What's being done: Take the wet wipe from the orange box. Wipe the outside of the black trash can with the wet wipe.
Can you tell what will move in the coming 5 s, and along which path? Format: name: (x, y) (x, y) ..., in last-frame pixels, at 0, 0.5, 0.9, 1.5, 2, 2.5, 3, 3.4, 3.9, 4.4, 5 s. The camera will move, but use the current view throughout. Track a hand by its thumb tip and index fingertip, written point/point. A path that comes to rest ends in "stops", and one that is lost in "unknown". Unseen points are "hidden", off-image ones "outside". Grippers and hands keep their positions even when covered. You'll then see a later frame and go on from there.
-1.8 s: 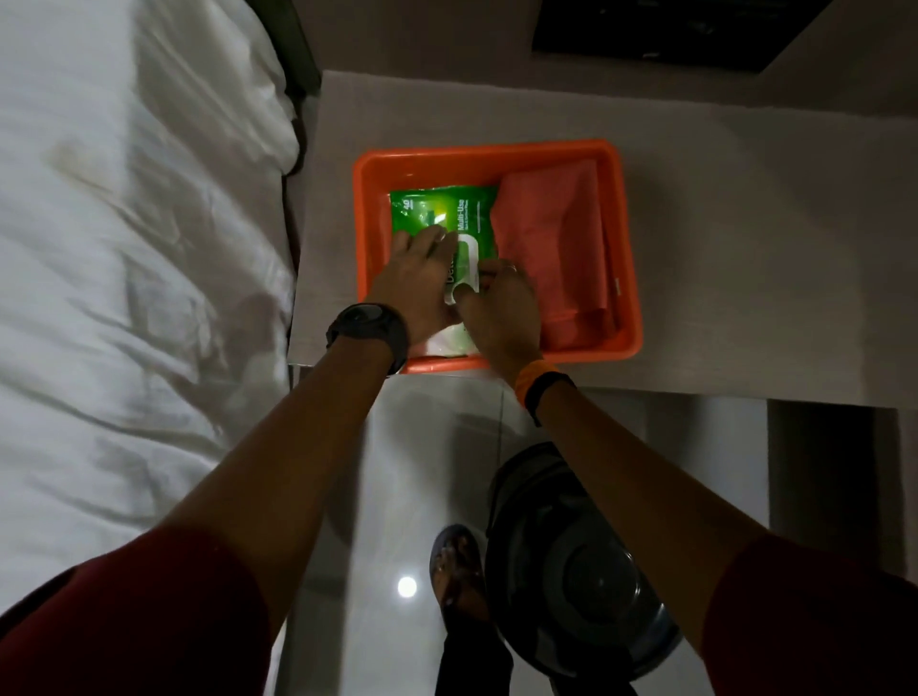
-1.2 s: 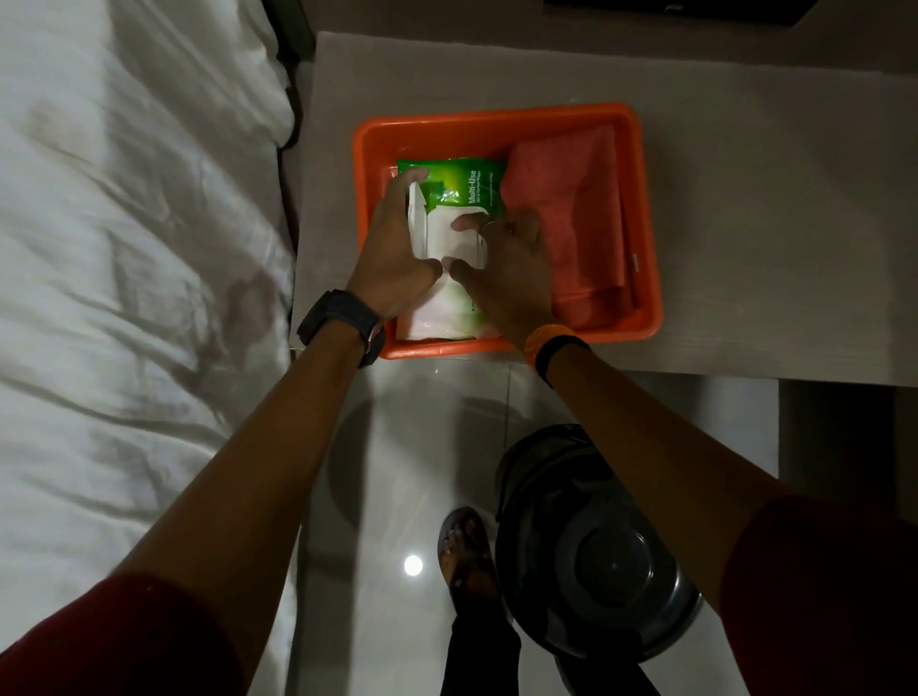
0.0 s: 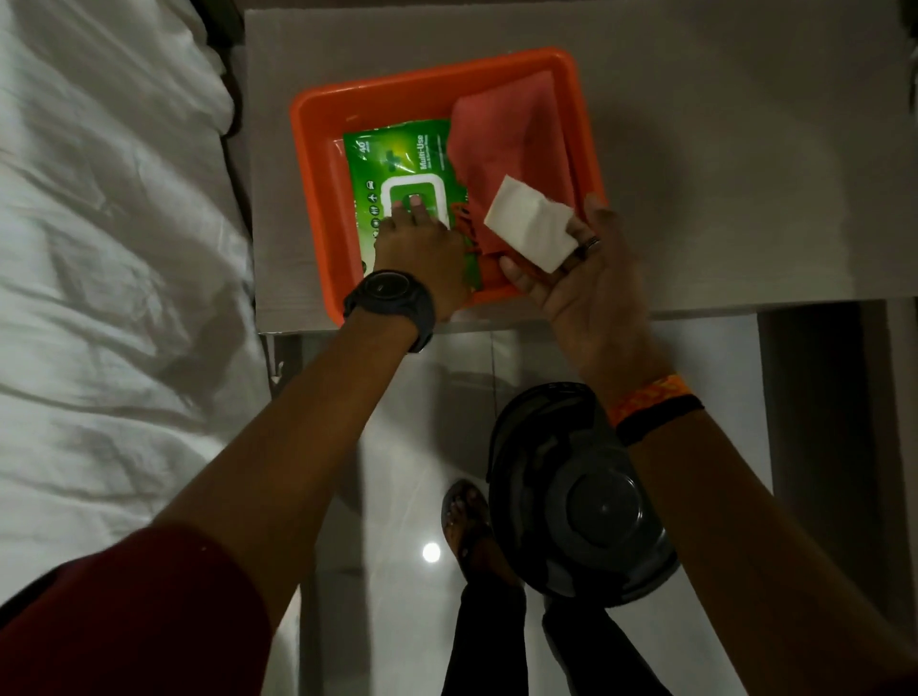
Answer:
white wet wipe: (531, 224) (635, 339) (747, 440) (751, 505) (651, 515) (618, 470) (613, 472) (610, 473) (591, 412) (634, 465) (650, 444)
black pedal trash can: (582, 495) (582, 495) (582, 495) (578, 494) (602, 521) (584, 504) (578, 506) (572, 498) (580, 502) (584, 499) (586, 493)
left hand: (450, 273)/(428, 231) (629, 336)/(632, 328) (724, 440)/(713, 414) (686, 561)/(676, 500) (642, 584)/(652, 535) (620, 553)/(617, 477) (605, 544)/(598, 464) (599, 508)/(581, 437) (628, 510)/(599, 435) (624, 480)/(629, 436) (678, 510)/(657, 518)
right hand: (574, 211)/(544, 212) (673, 364)/(652, 342) (792, 446)/(756, 425) (770, 506)/(765, 495) (638, 558)/(644, 506) (607, 516)/(600, 468) (579, 477)/(552, 450) (609, 514)/(595, 470) (617, 416)/(588, 401) (650, 496)/(632, 458) (660, 457)/(649, 437)

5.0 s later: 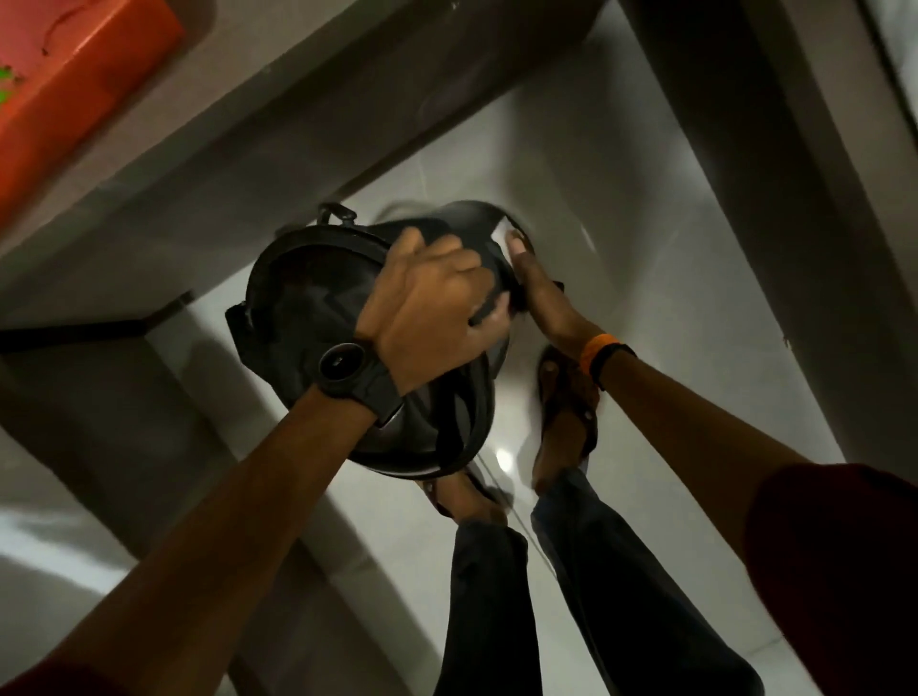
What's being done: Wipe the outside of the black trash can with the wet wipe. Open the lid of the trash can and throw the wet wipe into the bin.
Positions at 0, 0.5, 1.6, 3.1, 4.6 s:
white wet wipe: (503, 238) (546, 290) (533, 257) (592, 248) (606, 446)
black pedal trash can: (394, 333) (455, 379) (456, 343) (475, 344) (450, 304)
left hand: (499, 292)/(470, 315) (410, 246)/(403, 284) (375, 190)/(380, 236) (497, 223)/(448, 251) (488, 455)/(488, 358)
right hand: (512, 246)/(508, 232) (558, 302)/(548, 281) (532, 292)/(524, 254) (595, 256)/(592, 240) (626, 448)/(609, 437)

